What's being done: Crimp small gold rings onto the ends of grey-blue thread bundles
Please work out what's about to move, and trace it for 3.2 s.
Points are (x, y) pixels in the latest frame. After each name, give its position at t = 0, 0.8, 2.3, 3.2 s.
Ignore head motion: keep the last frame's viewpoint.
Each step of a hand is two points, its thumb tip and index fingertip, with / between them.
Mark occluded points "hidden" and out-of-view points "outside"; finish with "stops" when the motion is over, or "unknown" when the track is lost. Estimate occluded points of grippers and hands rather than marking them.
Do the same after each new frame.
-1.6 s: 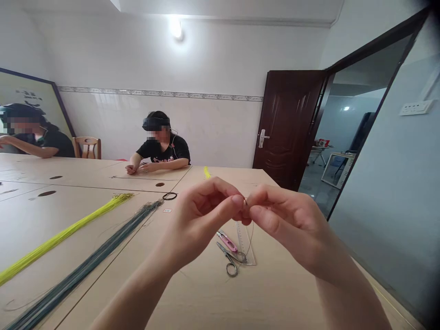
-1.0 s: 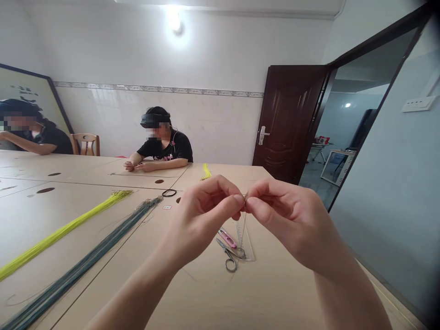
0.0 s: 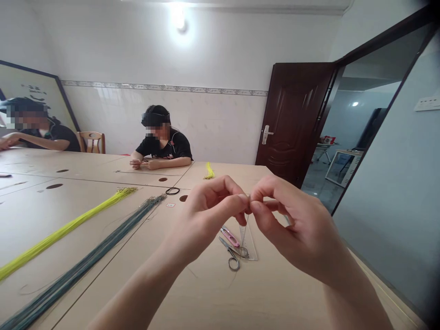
thin thread with small gold ring: (249, 199) (255, 193) (255, 198) (255, 197)
left hand: (248, 197)/(242, 212) (257, 196)/(258, 211) (256, 203)/(257, 220) (256, 201)/(256, 219)
right hand: (250, 209)/(253, 216) (261, 198)/(261, 202) (262, 206)/(263, 212) (268, 207)/(268, 214)

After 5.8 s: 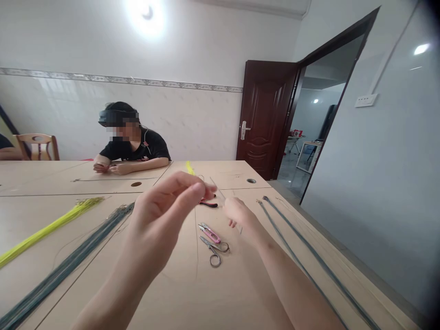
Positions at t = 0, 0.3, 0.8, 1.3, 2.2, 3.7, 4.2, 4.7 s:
thin thread with small gold ring: (205, 186) (181, 165) (168, 161) (107, 158) (205, 210) (206, 222) stops
clear plastic ruler: (221, 198) (190, 160) (150, 130) (286, 145) (306, 222) (304, 230) stops
left hand: (202, 184)/(209, 196) (181, 163)/(183, 171) (169, 161)/(173, 168) (117, 161)/(110, 170) (210, 210)/(212, 240) (212, 235)/(219, 252) (214, 233)/(217, 255) (213, 232)/(215, 251)
right hand: (217, 207)/(221, 208) (204, 197)/(201, 190) (179, 226)/(182, 213) (233, 165)/(225, 157) (290, 215)/(281, 221) (299, 222)/(289, 228) (299, 224)/(291, 233) (300, 226)/(289, 230)

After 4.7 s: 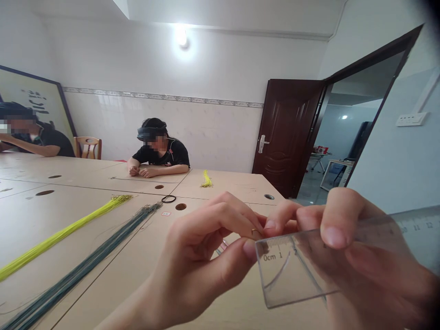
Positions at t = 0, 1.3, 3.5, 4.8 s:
clear plastic ruler: (357, 254) (358, 255) (254, 250) (255, 239)
left hand: (263, 241)/(265, 259) (264, 245)/(266, 264) (249, 230)/(253, 239) (243, 227)/(253, 232)
right hand: (352, 249)/(342, 250) (348, 244)/(344, 251) (234, 215)/(242, 227) (260, 217)/(261, 234)

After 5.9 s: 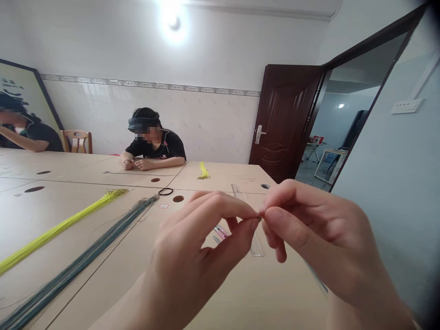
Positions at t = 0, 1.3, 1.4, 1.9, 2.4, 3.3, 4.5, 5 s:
thin thread with small gold ring: (261, 214) (263, 226) (263, 225) (273, 234) (266, 232) (269, 236) stops
left hand: (246, 218)/(251, 230) (247, 226)/(265, 243) (246, 227)/(264, 243) (247, 229)/(264, 242) (245, 229)/(261, 243) (248, 235)/(267, 247) (250, 239)/(268, 249) (252, 233)/(269, 246)
right hand: (261, 206)/(261, 223) (264, 219)/(269, 233) (265, 220)/(270, 233) (277, 220)/(275, 250) (265, 227)/(274, 247) (267, 228)/(279, 255) (268, 220)/(279, 251) (268, 222)/(280, 251)

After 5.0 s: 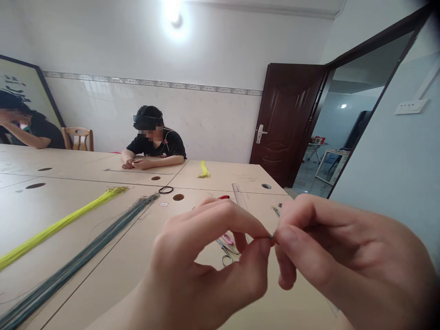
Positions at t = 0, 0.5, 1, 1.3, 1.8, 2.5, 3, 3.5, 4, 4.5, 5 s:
thin thread with small gold ring: (272, 239) (272, 240) (272, 240) (272, 239) (272, 238) (265, 234) (263, 237) (265, 240) (266, 241) (266, 240) (264, 217)
left hand: (252, 236)/(271, 250) (250, 235)/(269, 253) (250, 235)/(270, 253) (249, 237)/(267, 256) (249, 235)/(264, 254) (246, 236)/(262, 253) (242, 237)/(264, 260) (239, 243)/(268, 265) (239, 244)/(266, 265) (240, 240)/(263, 261) (250, 226)/(259, 245)
right hand: (269, 225)/(282, 256) (270, 226)/(285, 268) (269, 222)/(289, 266) (270, 224)/(289, 269) (269, 226)/(285, 267) (270, 218)/(263, 239) (264, 231)/(262, 243) (275, 237)/(265, 248) (272, 238)/(265, 253) (268, 239)/(262, 245) (264, 204)/(266, 232)

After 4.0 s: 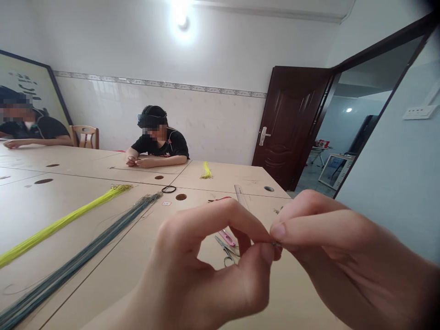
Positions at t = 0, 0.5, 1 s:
thin thread with small gold ring: (276, 244) (276, 243) (272, 220)
left hand: (248, 245)/(277, 268) (249, 242)/(274, 263) (258, 228)/(268, 248)
right hand: (283, 242)/(276, 256) (278, 242)/(273, 248) (273, 207)/(274, 235)

